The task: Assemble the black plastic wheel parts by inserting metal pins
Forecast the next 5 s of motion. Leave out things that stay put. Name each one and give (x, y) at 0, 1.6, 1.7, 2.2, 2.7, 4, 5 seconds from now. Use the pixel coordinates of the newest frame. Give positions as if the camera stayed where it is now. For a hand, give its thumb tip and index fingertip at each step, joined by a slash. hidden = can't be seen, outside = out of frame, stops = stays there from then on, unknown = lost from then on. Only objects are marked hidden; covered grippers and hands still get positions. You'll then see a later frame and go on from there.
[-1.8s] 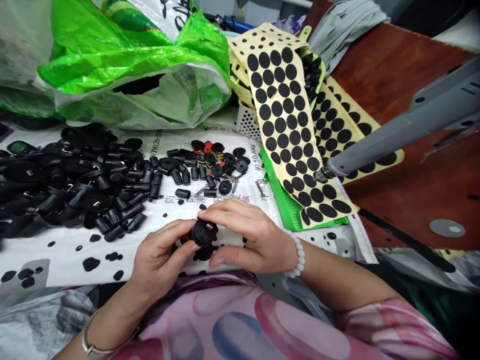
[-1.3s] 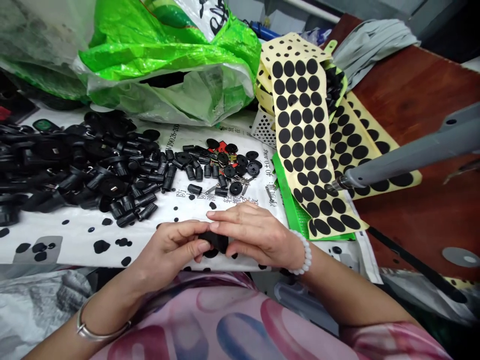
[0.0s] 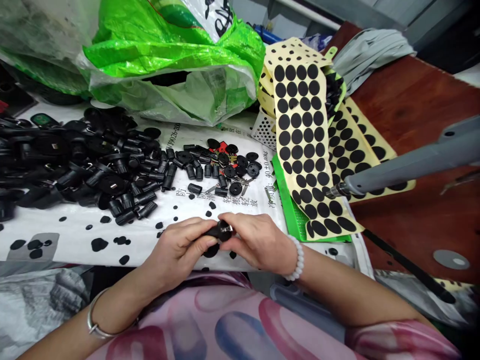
black plastic wheel assembly: (221, 232) (105, 146) hidden hidden hidden hidden hidden
black plastic wheel disc: hidden hidden hidden hidden (218, 183) (219, 210) (210, 220)
metal pin: hidden hidden hidden (256, 172) (235, 180) hidden (213, 218)
left hand: (210, 234)/(221, 231) (123, 151)/(114, 127) (134, 154)/(127, 138) (189, 159)/(184, 148) (222, 190)/(221, 173) (221, 221)/(222, 203) (210, 221)/(219, 215)
right hand: (219, 247)/(218, 224) (208, 186)/(210, 194) (209, 180)/(208, 191) (259, 171)/(259, 172) (245, 183)/(235, 182) (228, 212)/(226, 218) (205, 242)/(206, 209)

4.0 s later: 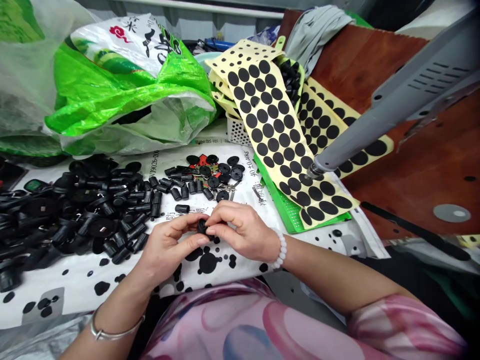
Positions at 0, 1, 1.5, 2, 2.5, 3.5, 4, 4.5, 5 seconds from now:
black plastic wheel disc: (203, 227) (195, 239) (198, 242) (197, 245) (197, 245) (240, 224) (236, 231) (234, 230) (199, 236)
metal pin: hidden (198, 236) (201, 238) (199, 242) (211, 234) (232, 221) (227, 228) (225, 227) (189, 234)
black plastic cylinder sleeve: hidden hidden hidden hidden hidden hidden (138, 227) (164, 208) (179, 235)
left hand: (207, 237)/(207, 218) (195, 241)/(206, 231) (191, 245)/(205, 242) (190, 241)/(201, 241) (189, 243)/(201, 240) (157, 225)/(161, 213) (152, 224)/(145, 217) (164, 215)/(160, 205) (183, 236)/(180, 228)
right hand: (209, 227)/(209, 234) (192, 263)/(188, 231) (190, 263)/(186, 233) (185, 277)/(189, 229) (199, 256)/(192, 236) (247, 225)/(244, 224) (244, 231)/(240, 228) (241, 230)/(237, 228) (209, 235)/(204, 234)

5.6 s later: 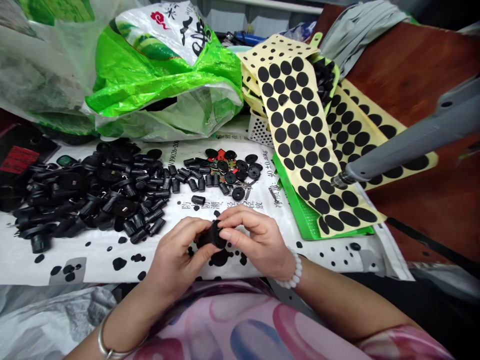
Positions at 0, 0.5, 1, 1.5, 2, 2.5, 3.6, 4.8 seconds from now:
black plastic wheel disc: (218, 235) (221, 235) (221, 238) (219, 236) (211, 228) hidden hidden hidden
black plastic wheel disc: hidden hidden hidden hidden hidden hidden (198, 183) (209, 215)
metal pin: hidden hidden hidden hidden hidden hidden (249, 190) (216, 215)
left hand: (214, 240)/(214, 231) (213, 242)/(221, 234) (211, 243)/(221, 234) (211, 243)/(220, 237) (206, 235)/(213, 222) (131, 173)/(112, 147) (194, 175)/(205, 176) (204, 207)/(217, 205)
right hand: (223, 230)/(220, 231) (226, 231)/(220, 232) (223, 253)/(211, 227) (211, 256)/(219, 230) (206, 228)/(210, 224) (229, 173)/(231, 171) (255, 181)/(248, 180) (229, 214)/(222, 215)

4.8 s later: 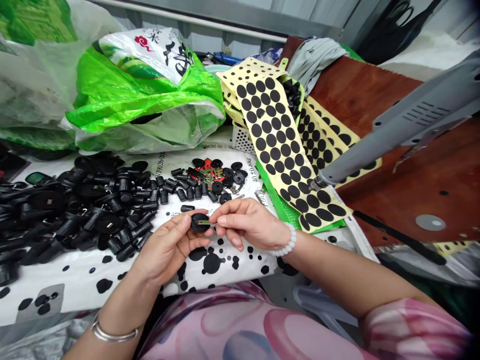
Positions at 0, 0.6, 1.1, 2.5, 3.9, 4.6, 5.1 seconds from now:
black plastic wheel disc: (199, 223) (202, 222) (206, 228) (206, 241) (199, 243) (213, 228) (217, 231)
metal pin: (207, 222) (211, 221) hidden (208, 237) hidden (205, 227) (209, 229)
left hand: (194, 216)/(207, 213) (202, 219)/(201, 211) (207, 223)/(210, 221) (208, 246)/(213, 248) (199, 244)/(206, 249) (167, 244)/(161, 231) (149, 241)/(142, 236)
right hand: (218, 220)/(212, 221) (220, 222)/(213, 219) (211, 230)/(217, 236) (201, 261)/(200, 231) (202, 245)/(201, 243) (220, 229)/(216, 228) (223, 231)/(220, 230)

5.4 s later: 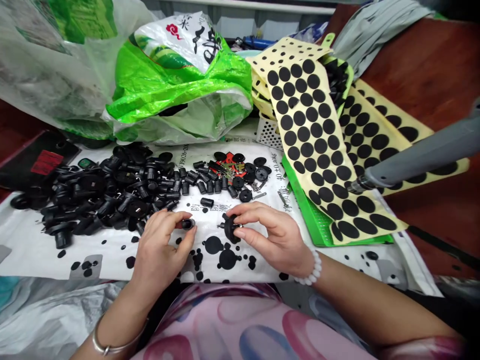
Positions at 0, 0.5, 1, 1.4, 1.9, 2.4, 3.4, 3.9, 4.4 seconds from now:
black plastic wheel disc: (231, 228) (221, 233) (221, 234) (220, 233) (225, 244) (228, 235) (230, 240) (209, 212) (137, 174)
metal pin: (223, 226) (212, 230) hidden hidden hidden hidden hidden hidden hidden
black plastic cylinder sleeve: (187, 224) (205, 232) (210, 238) (208, 236) (213, 245) (218, 239) (221, 240) (202, 215) hidden
left hand: (192, 226)/(189, 217) (205, 232)/(207, 227) (221, 241)/(217, 230) (210, 241)/(219, 225) (213, 249)/(224, 239) (216, 245)/(223, 231) (216, 243)/(223, 229) (198, 222)/(207, 202) (145, 179)/(134, 155)
right hand: (237, 230)/(236, 227) (226, 235)/(223, 232) (224, 233)/(222, 232) (223, 248)/(218, 214) (226, 255)/(218, 232) (225, 241)/(237, 247) (221, 225)/(237, 250) (211, 211)/(216, 221) (264, 197)/(260, 201)

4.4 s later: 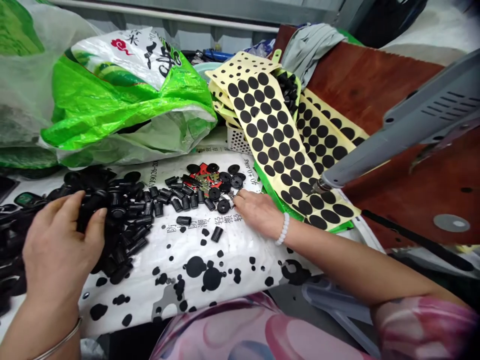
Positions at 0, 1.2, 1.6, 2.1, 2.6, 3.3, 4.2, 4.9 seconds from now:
black plastic wheel disc: hidden hidden (216, 189) (194, 224) (187, 233) (199, 244) (200, 247) (204, 253)
metal pin: hidden hidden (249, 220) (211, 225) (198, 235) hidden (202, 246) (207, 251)
left hand: (106, 209)/(88, 185) (241, 186)/(245, 180) (227, 189)/(221, 182) (190, 215)/(203, 210) (182, 226)/(194, 228) (199, 240)/(206, 234) (198, 254)/(204, 234) (200, 257)/(207, 248)
right hand: (242, 205)/(239, 209) (251, 215)/(241, 212) (258, 222)/(255, 224) (225, 232)/(214, 228) (212, 237)/(203, 236) (207, 242)/(204, 249) (194, 264)/(201, 239) (199, 285)/(198, 238)

